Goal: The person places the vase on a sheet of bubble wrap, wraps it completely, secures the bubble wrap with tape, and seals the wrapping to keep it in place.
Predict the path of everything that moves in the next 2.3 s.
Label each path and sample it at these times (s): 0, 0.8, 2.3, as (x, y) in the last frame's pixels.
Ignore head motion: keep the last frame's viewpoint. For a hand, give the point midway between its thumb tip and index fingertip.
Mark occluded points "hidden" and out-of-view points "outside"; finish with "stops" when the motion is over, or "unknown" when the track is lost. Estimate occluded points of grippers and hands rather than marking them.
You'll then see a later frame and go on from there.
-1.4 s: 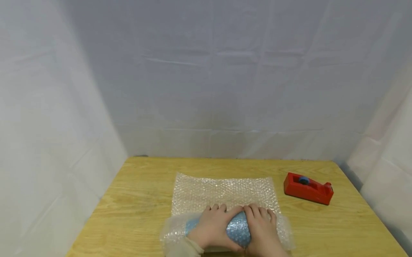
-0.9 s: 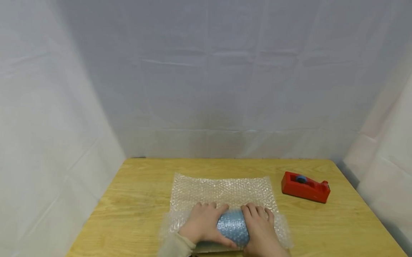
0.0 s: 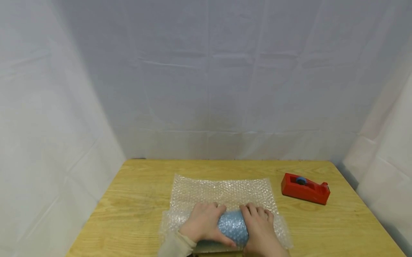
left hand: (224, 224) (228, 223) (231, 229)

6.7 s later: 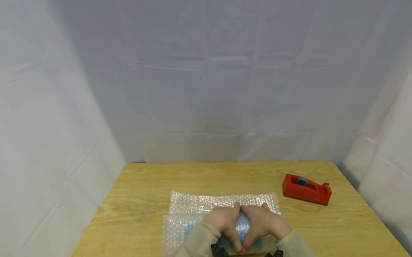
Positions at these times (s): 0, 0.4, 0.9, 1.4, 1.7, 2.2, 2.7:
left hand: (234, 224) (234, 228) (227, 229) (227, 230) (227, 229) (234, 228) (233, 229)

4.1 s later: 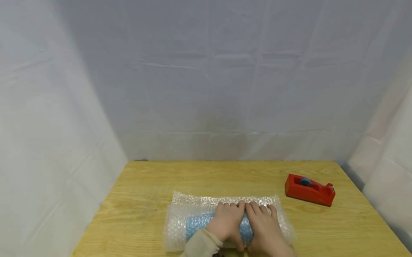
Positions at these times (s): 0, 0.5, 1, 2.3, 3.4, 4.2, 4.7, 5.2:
blue vase: (225, 228) (225, 225) (224, 224) (225, 219) stops
left hand: (236, 226) (236, 224) (236, 220) (236, 220) (236, 216) stops
right hand: (237, 222) (238, 221) (238, 221) (235, 218) stops

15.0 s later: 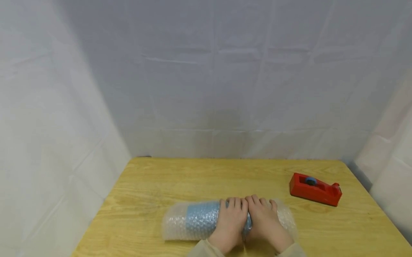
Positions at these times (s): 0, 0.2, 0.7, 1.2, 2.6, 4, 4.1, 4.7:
left hand: (238, 218) (238, 220) (238, 219) (239, 216) (239, 213) (239, 206) (238, 205) (238, 212)
right hand: (235, 217) (236, 219) (236, 215) (235, 216) (236, 209) (237, 206) (237, 207) (238, 214)

